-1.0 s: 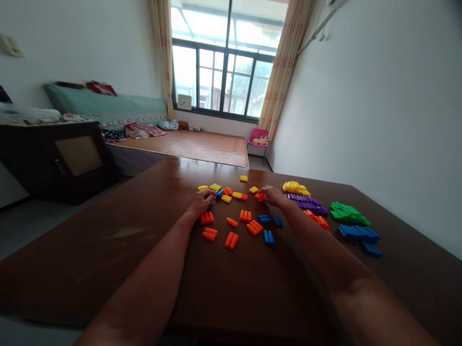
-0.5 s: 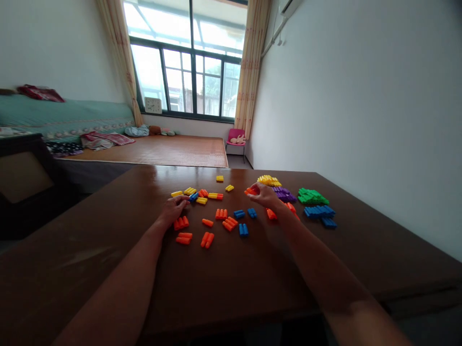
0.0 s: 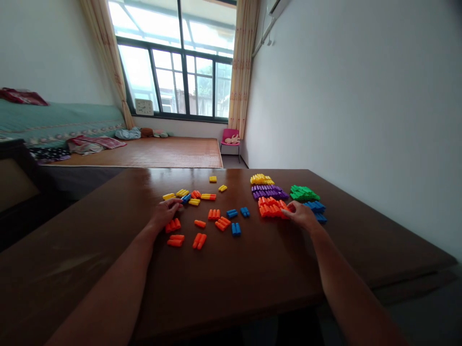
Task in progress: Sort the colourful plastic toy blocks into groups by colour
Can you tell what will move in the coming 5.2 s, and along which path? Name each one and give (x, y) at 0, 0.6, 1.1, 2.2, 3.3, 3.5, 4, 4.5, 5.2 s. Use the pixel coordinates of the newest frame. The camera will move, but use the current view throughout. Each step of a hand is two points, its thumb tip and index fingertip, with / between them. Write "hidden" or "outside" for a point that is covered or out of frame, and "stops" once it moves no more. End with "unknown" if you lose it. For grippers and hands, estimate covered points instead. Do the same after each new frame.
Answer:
small orange block: (196, 194) (196, 194) (196, 194) (275, 216) (266, 221) (266, 221) (266, 221) (266, 221) hidden
orange triple block: (222, 224) (222, 224) (222, 224) (222, 224) (222, 223) (221, 223) (283, 222) (277, 221) (275, 221)
right hand: (281, 210)/(287, 210) (289, 218)/(290, 213) (221, 206)/(216, 202) (274, 214)/(281, 216) (220, 228)/(224, 220) (221, 228)/(224, 219) (281, 225)/(285, 223) (276, 225)/(280, 221) (245, 219)/(246, 220)

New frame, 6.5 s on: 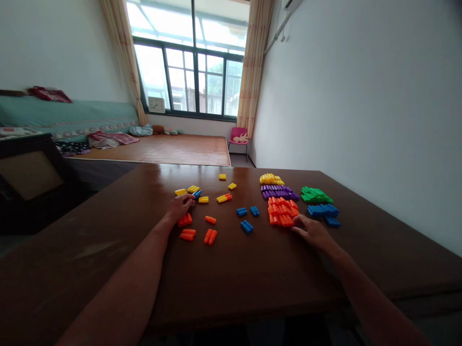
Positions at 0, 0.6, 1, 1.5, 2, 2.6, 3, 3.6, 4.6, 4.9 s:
short orange block: (229, 196) (228, 197) (211, 198) (225, 201) (303, 220) (298, 226) (298, 226) hidden hidden hidden
orange triple block: (185, 221) (185, 221) (185, 221) (185, 221) (185, 221) (185, 221) (204, 219) (300, 221) (294, 222) hidden
orange double block: (210, 236) (210, 236) (210, 236) (210, 236) (210, 236) (210, 236) (210, 236) (210, 236) (208, 239) (249, 209)
yellow double block: (222, 199) (222, 199) (204, 199) (192, 201) hidden hidden hidden hidden hidden hidden
left hand: (192, 200)/(195, 198) (191, 199)/(195, 196) (203, 202)/(205, 192) (189, 198)/(184, 206) (200, 202)/(199, 203) stops
right hand: (295, 228)/(295, 224) (229, 200)/(223, 194) (212, 202)/(209, 198) (227, 206)/(226, 201) (301, 223)/(307, 224) (245, 219)/(243, 216) (207, 225)/(205, 216) (306, 227)/(301, 218) (216, 240)/(201, 241) (251, 215)/(248, 206)

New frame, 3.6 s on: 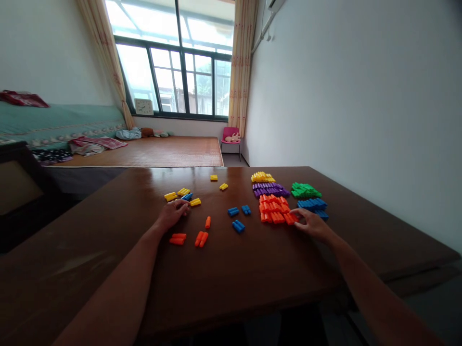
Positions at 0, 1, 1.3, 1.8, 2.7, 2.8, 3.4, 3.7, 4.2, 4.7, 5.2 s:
orange double block: (201, 239) (200, 242) (241, 209) (274, 209) hidden hidden hidden hidden hidden hidden hidden
orange double block: (178, 238) (178, 238) (178, 238) (178, 238) (178, 241) (182, 239) (287, 212) hidden hidden hidden hidden
yellow double block: (214, 178) (214, 178) (214, 178) (214, 178) (214, 178) (214, 178) (214, 178) (214, 178) (214, 178) (209, 185) (226, 214)
left hand: (190, 205)/(191, 206) (190, 205)/(191, 207) (190, 205)/(191, 206) (191, 206)/(191, 206) (189, 205)/(191, 205) (190, 205)/(191, 206) (190, 205)/(191, 207) (191, 206)/(191, 207) (181, 198)/(183, 199) (175, 200)/(176, 195) (178, 199)/(181, 199)
right hand: (297, 223)/(292, 214) (207, 242)/(192, 245) (242, 215)/(239, 206) (270, 213)/(272, 207) (181, 243)/(171, 241) (185, 245)/(177, 244) (284, 214)/(285, 212) (260, 206)/(259, 202) (219, 185)/(217, 181) (209, 188)/(208, 185) (211, 233)/(204, 233)

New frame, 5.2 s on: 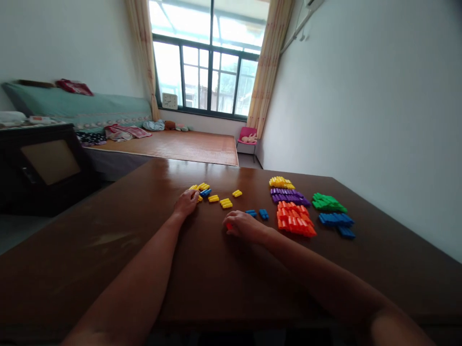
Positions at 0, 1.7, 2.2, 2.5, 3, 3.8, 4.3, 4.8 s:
yellow double block: (237, 193) (237, 193) (250, 214) stops
yellow double block: (199, 199) (222, 210) stops
yellow block: (193, 188) hidden (230, 200) (227, 201) (223, 200) (269, 175) (267, 179) hidden
yellow triple block: (204, 186) (205, 185) (235, 196) stops
blue double block: (206, 193) (206, 193) (230, 208) stops
left hand: (198, 192)/(200, 193) (209, 184)/(206, 182) (231, 193)/(231, 195) (218, 189)/(220, 192) (209, 185)/(212, 189) (213, 185)/(215, 190) stops
right hand: (229, 232)/(222, 230) (257, 227)/(249, 225) (263, 218)/(258, 216) (258, 213)/(254, 212) (222, 204)/(222, 201) (269, 178)/(267, 175) (269, 178)/(266, 177) (252, 183)/(248, 182)

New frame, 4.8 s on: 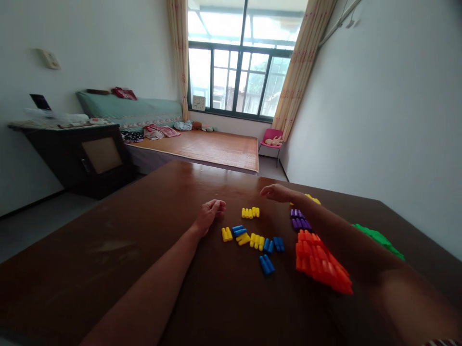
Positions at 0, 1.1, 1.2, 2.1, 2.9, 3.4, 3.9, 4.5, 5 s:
yellow double block: (254, 241) (318, 202) (316, 203) hidden hidden hidden hidden hidden hidden
yellow triple block: (247, 213) (247, 213) (247, 213) (247, 213) (247, 213) (247, 213) (247, 213) (257, 203) (319, 200)
yellow double block: (256, 211) (256, 211) (256, 211) (263, 221) (295, 187) (297, 194) hidden hidden hidden
right hand: (268, 199)/(264, 198) (317, 202)/(322, 205) (316, 203)/(321, 207) (263, 215)/(257, 214) (293, 187)/(296, 187) (296, 191)/(301, 192) (250, 210)/(246, 206) (259, 207)/(256, 200) (320, 197)/(321, 197)

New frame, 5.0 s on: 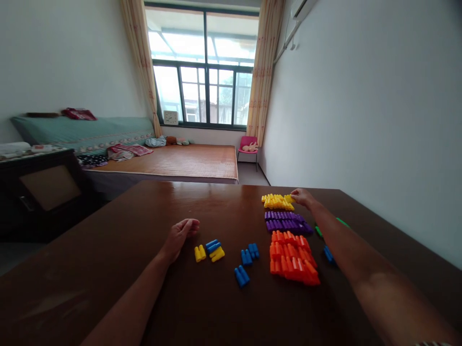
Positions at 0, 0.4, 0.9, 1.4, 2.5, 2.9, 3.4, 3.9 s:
yellow double block: (217, 255) (217, 255) (217, 255) (231, 243) (240, 249) stops
blue double block: (213, 246) (213, 246) (213, 246) (223, 236) (227, 237) (228, 238) (227, 235) (224, 238)
right hand: (289, 196)/(290, 196) (286, 196)/(287, 200) (214, 261)/(202, 246) (230, 247)/(219, 232) (233, 240)/(226, 235) (238, 230)/(230, 229) (229, 237)/(220, 234) (225, 232)/(224, 231)

